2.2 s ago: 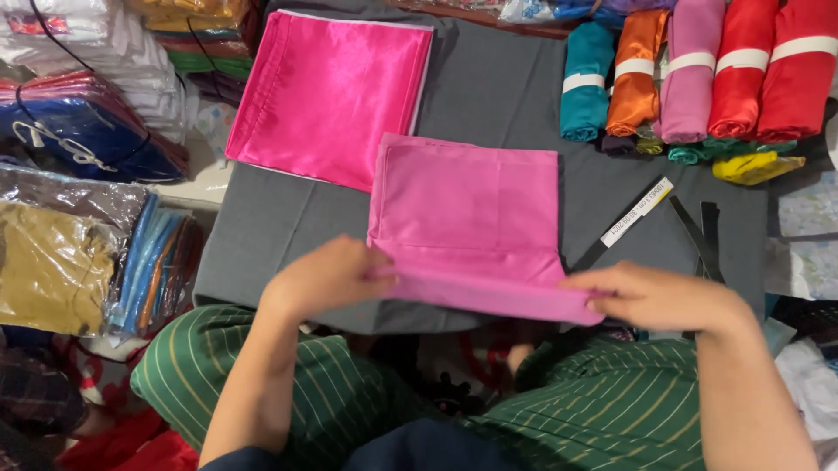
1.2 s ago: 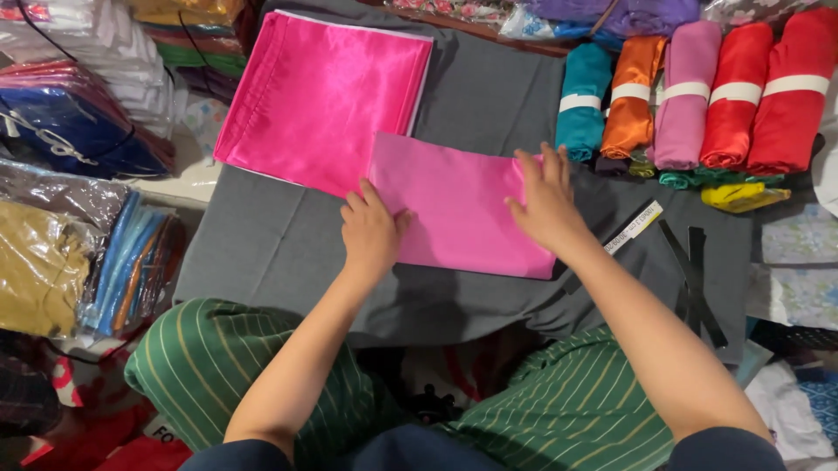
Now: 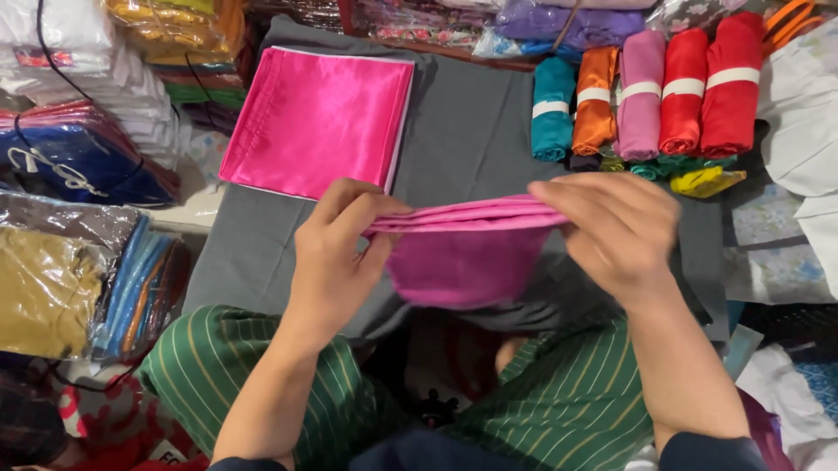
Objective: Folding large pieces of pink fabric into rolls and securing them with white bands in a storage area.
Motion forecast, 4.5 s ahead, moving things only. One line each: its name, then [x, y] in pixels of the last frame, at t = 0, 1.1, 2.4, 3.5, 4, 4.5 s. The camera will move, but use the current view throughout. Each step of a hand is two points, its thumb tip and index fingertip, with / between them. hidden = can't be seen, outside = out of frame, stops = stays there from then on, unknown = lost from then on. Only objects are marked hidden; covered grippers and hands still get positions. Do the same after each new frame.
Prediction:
light pink fabric: [465, 246] [501, 227] [467, 219] [468, 214] [473, 209] [464, 207]
left hand: [386, 229]/[408, 214] [422, 270]/[421, 229] [472, 241]/[468, 227] [482, 285]/[475, 264] [444, 280]/[446, 227] [437, 288]/[440, 258]
right hand: [570, 200]/[532, 189] [596, 280]/[609, 267] [522, 206]/[521, 191] [469, 201]/[470, 165] [469, 250]/[459, 217] [471, 305]/[446, 276]

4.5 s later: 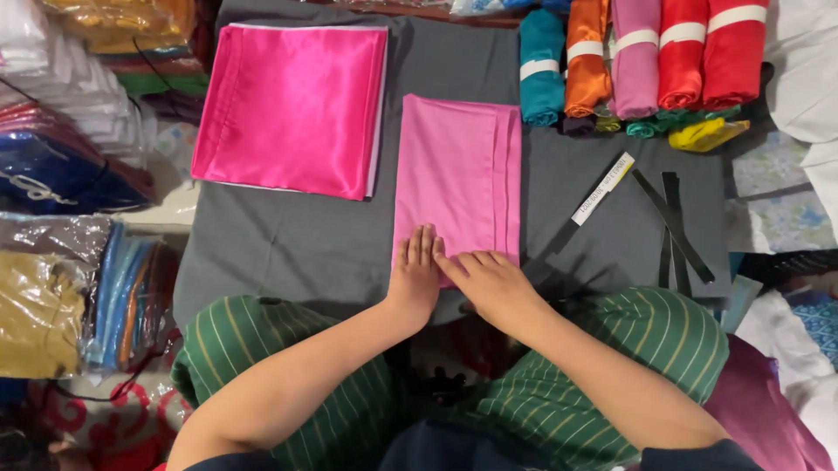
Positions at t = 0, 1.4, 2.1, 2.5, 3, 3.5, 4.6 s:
light pink fabric: [458, 186] [459, 170] [457, 173] [455, 169] [457, 172] [459, 169] [457, 165]
left hand: [437, 272]/[438, 240] [419, 212]/[414, 209] [419, 232]/[403, 214] [438, 251]/[437, 248] [425, 259]/[429, 245] [430, 242]/[430, 237] [432, 212]/[425, 206]
right hand: [474, 287]/[446, 261] [491, 228]/[479, 196] [483, 234]/[498, 190] [466, 230]/[452, 203] [470, 256]/[456, 228] [487, 248]/[465, 221] [477, 217]/[501, 180]

